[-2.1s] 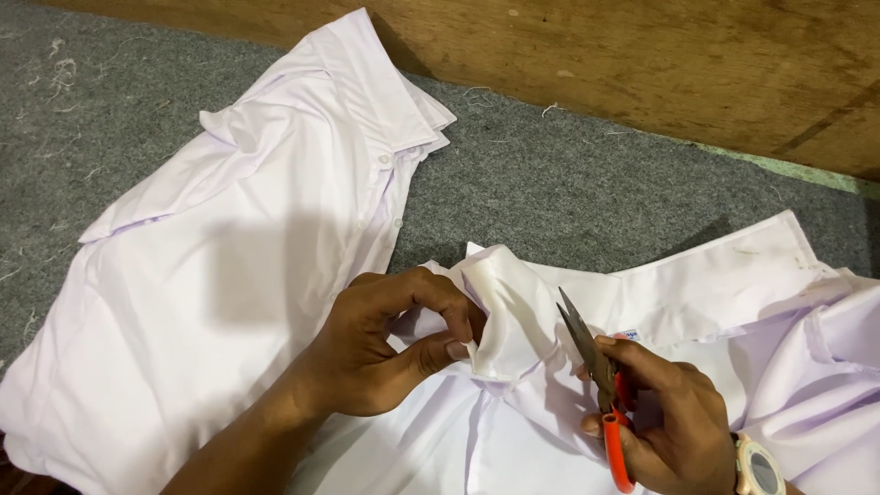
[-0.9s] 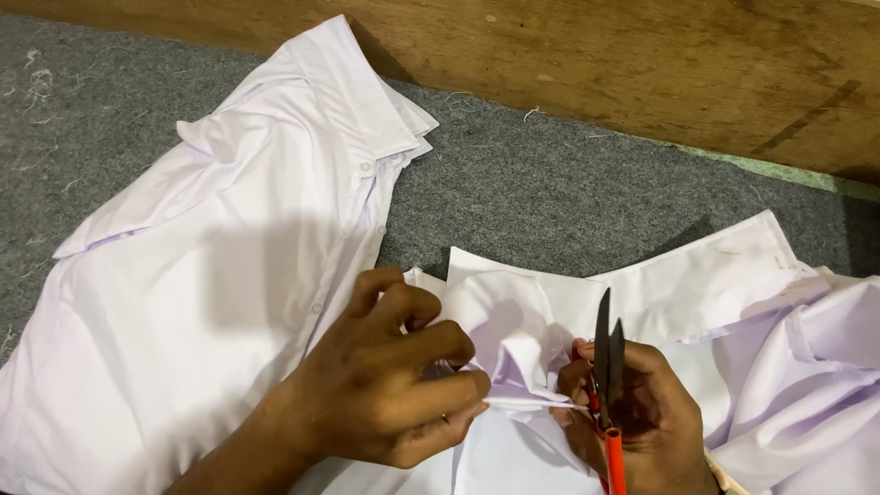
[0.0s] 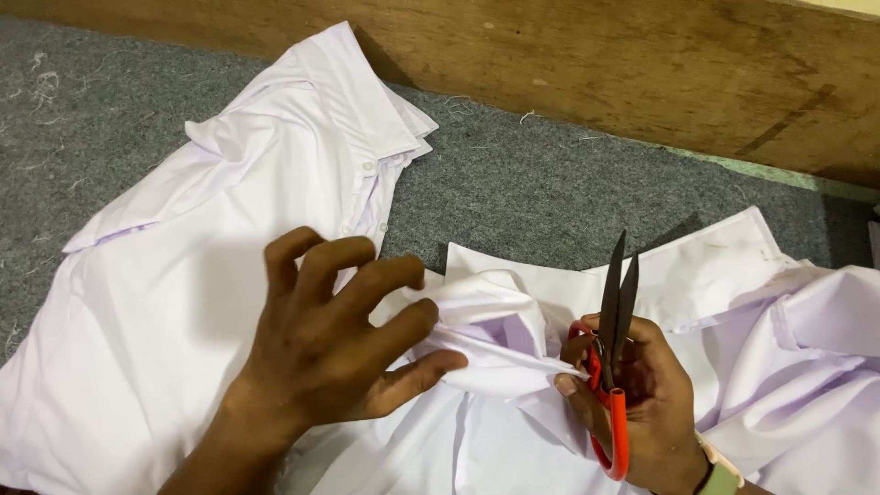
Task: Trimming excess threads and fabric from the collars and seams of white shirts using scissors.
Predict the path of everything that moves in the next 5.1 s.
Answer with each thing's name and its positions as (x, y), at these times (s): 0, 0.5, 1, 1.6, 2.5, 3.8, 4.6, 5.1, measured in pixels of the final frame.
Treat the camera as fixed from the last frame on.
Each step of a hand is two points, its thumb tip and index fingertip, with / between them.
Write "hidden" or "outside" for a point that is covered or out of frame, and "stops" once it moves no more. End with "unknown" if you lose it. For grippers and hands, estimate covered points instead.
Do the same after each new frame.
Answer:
red-handled scissors: (609, 360) (619, 347) (624, 334) (682, 304) (631, 308) (697, 272) (670, 280) (668, 284)
white shirt with blue label: (646, 396) (639, 397) (632, 398) (616, 399) stops
left hand: (466, 353)/(417, 322) (459, 342)/(464, 272) (465, 341)/(462, 324) (485, 345)/(460, 288) (504, 356)/(489, 339) (387, 237)/(375, 219) (452, 307)/(439, 310) (459, 312)/(479, 286)
right hand: (559, 380)/(588, 326) (569, 371)/(598, 315) (578, 360)/(602, 304) (619, 341)/(660, 272) (584, 332)/(605, 283) (651, 299)/(656, 258) (631, 303)/(638, 265) (628, 305)/(636, 268)

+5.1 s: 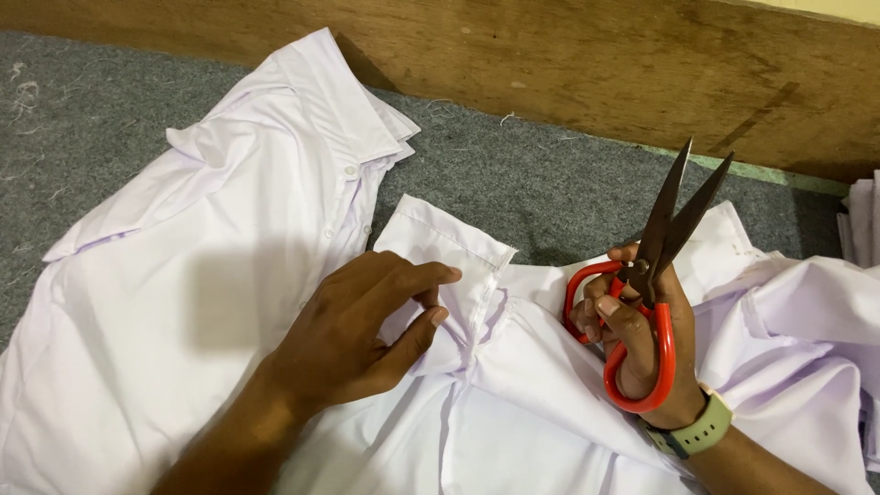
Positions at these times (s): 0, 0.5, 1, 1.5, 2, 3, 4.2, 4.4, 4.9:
red-handled scissors: (641, 275) (639, 274) (637, 277) (617, 310) (620, 354) (648, 379) (655, 396) (649, 398) (637, 396)
white shirt with blue label: (588, 392) (587, 391) (586, 392) (591, 391) (592, 392) (589, 395) (586, 411) stops
left hand: (437, 307)/(455, 280) (463, 352)/(509, 318) (464, 338)/(475, 332) (487, 380)/(476, 328) (485, 359)/(479, 339) (492, 346)/(490, 319) (483, 362)/(512, 346) (480, 365)/(511, 356) (477, 379)/(507, 369)
right hand: (604, 297)/(611, 261) (600, 298)/(609, 260) (598, 303)/(607, 266) (588, 349)/(592, 280) (650, 380)/(617, 314) (654, 386)/(645, 331) (666, 409)/(647, 351) (659, 410)/(637, 354) (659, 422)/(626, 356)

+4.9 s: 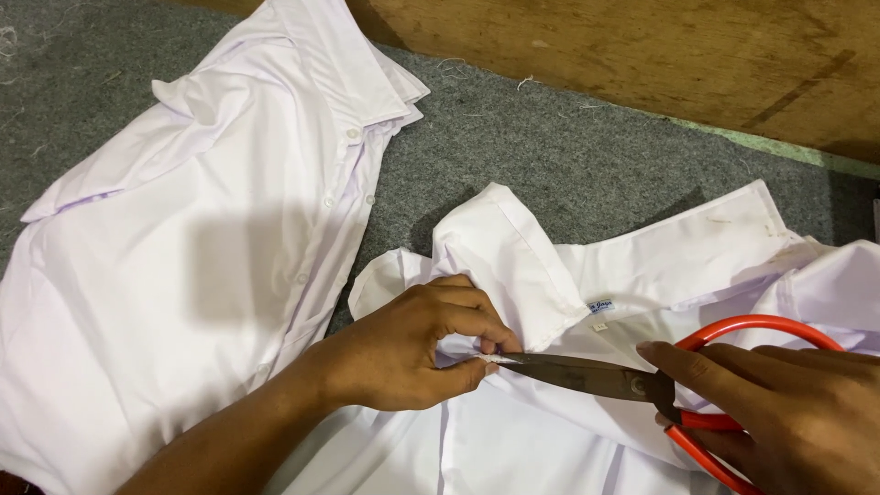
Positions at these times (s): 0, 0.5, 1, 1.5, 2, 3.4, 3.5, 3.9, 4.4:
red-handled scissors: (655, 388) (651, 388) (650, 389) (642, 390) stops
right hand: (676, 416)/(645, 346) (674, 424)/(640, 345) (679, 420)/(646, 342) (653, 431)/(634, 346) (653, 428)/(635, 344) (656, 432)/(632, 348) (662, 433)/(631, 349) (639, 434)/(627, 348) (655, 431)/(632, 349)

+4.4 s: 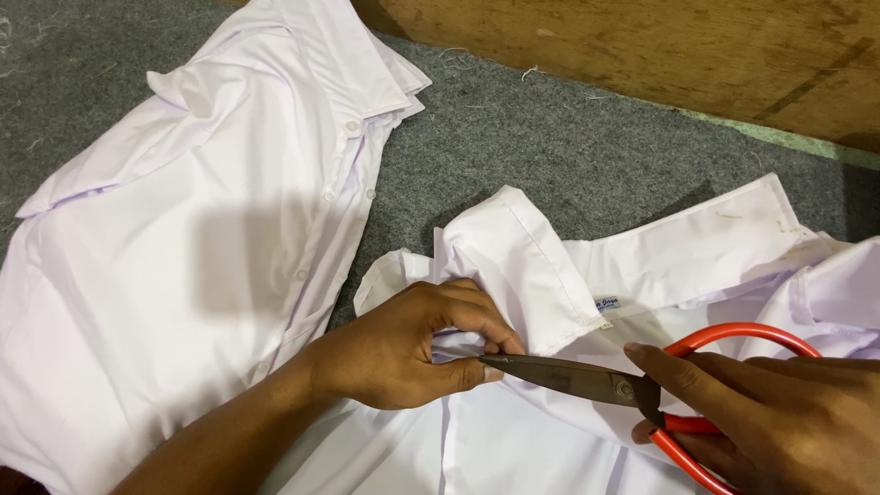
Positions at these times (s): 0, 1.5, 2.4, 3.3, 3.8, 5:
red-handled scissors: (642, 392) (697, 253) (764, 176) (852, 224) (781, 271) (646, 400)
white shirt with blue label: (602, 406) (615, 389) (616, 398) (613, 416) (619, 412) (597, 399)
left hand: (493, 372)/(523, 358) (502, 381)/(519, 363) (462, 245)/(472, 211) (501, 323)/(498, 250) (467, 243)/(476, 209) (472, 311)/(440, 329)
right hand: (661, 431)/(638, 347) (657, 307)/(690, 231) (720, 239)/(785, 165) (698, 309)/(838, 225) (682, 328)/(786, 263) (680, 364)/(665, 413)

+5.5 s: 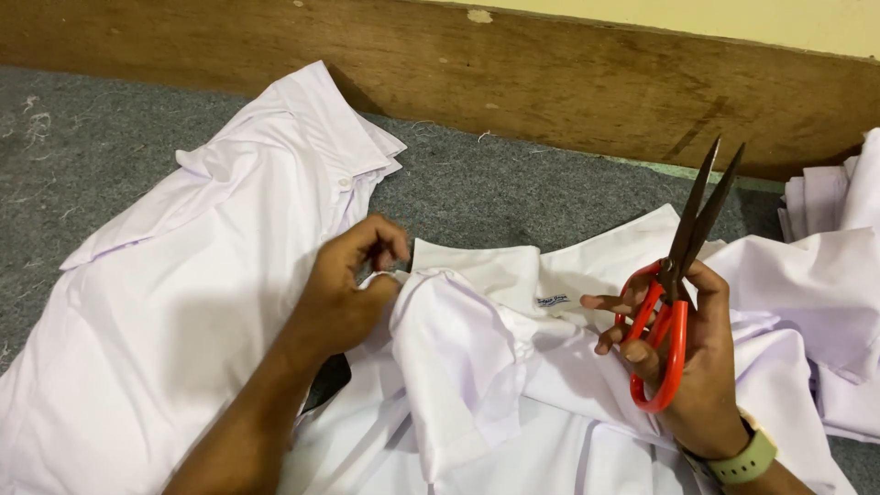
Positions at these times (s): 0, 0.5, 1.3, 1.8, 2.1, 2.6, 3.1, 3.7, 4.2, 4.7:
red-handled scissors: (671, 282) (621, 299) (571, 335) (560, 355) (570, 344) (577, 334) (616, 288) (598, 295) stops
white shirt with blue label: (571, 378) (562, 375) (551, 375) (550, 378) (558, 377) (554, 375) (574, 379) (572, 378) (567, 379) (564, 376)
left hand: (388, 279)/(406, 265) (415, 334)/(445, 269) (379, 317)/(442, 240) (416, 324)/(441, 286) (409, 300)/(425, 278) (421, 257)/(422, 232) (485, 445)/(504, 394) (403, 269)/(426, 269) (391, 259)/(410, 252) (390, 269)/(410, 256)
right hand: (627, 346)/(669, 267) (585, 360)/(622, 286) (561, 395)/(579, 319) (550, 431)/(567, 340) (554, 423)/(578, 330) (576, 381)/(586, 316) (594, 325)/(624, 280) (593, 337)/(610, 284) (583, 334)/(603, 285) (585, 340)/(606, 288)

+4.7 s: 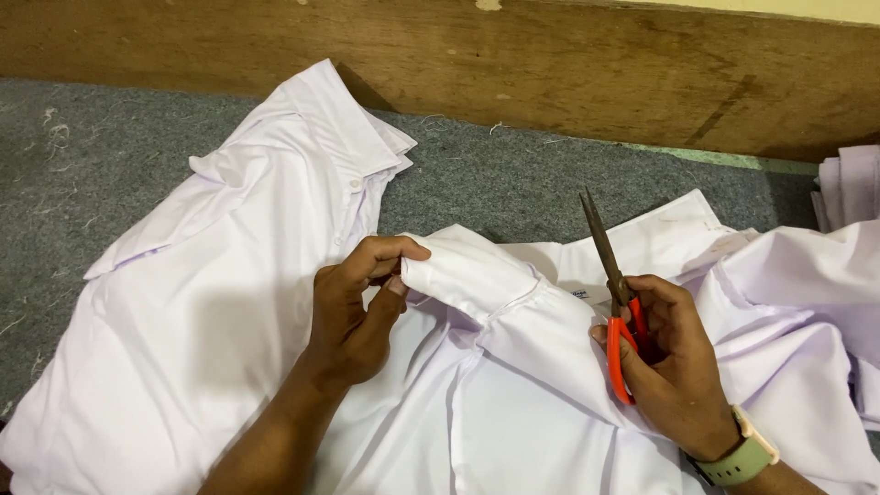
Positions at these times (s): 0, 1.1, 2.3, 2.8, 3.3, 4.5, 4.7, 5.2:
red-handled scissors: (619, 296) (601, 380) (587, 385) (583, 387) (578, 392) (574, 393) stops
white shirt with blue label: (584, 378) (560, 354) (566, 338) stops
left hand: (400, 274)/(421, 259) (445, 306)/(456, 303) (461, 310)/(469, 307) (447, 297)/(473, 308) (455, 309)/(476, 317) (470, 320)/(482, 323) stops
right hand: (606, 337)/(627, 283) (597, 422)/(611, 353) (603, 425)/(598, 364) (602, 420)/(591, 366) (602, 427)/(595, 375) (597, 428)/(587, 376) (597, 423)/(587, 375) (588, 419)/(588, 374)

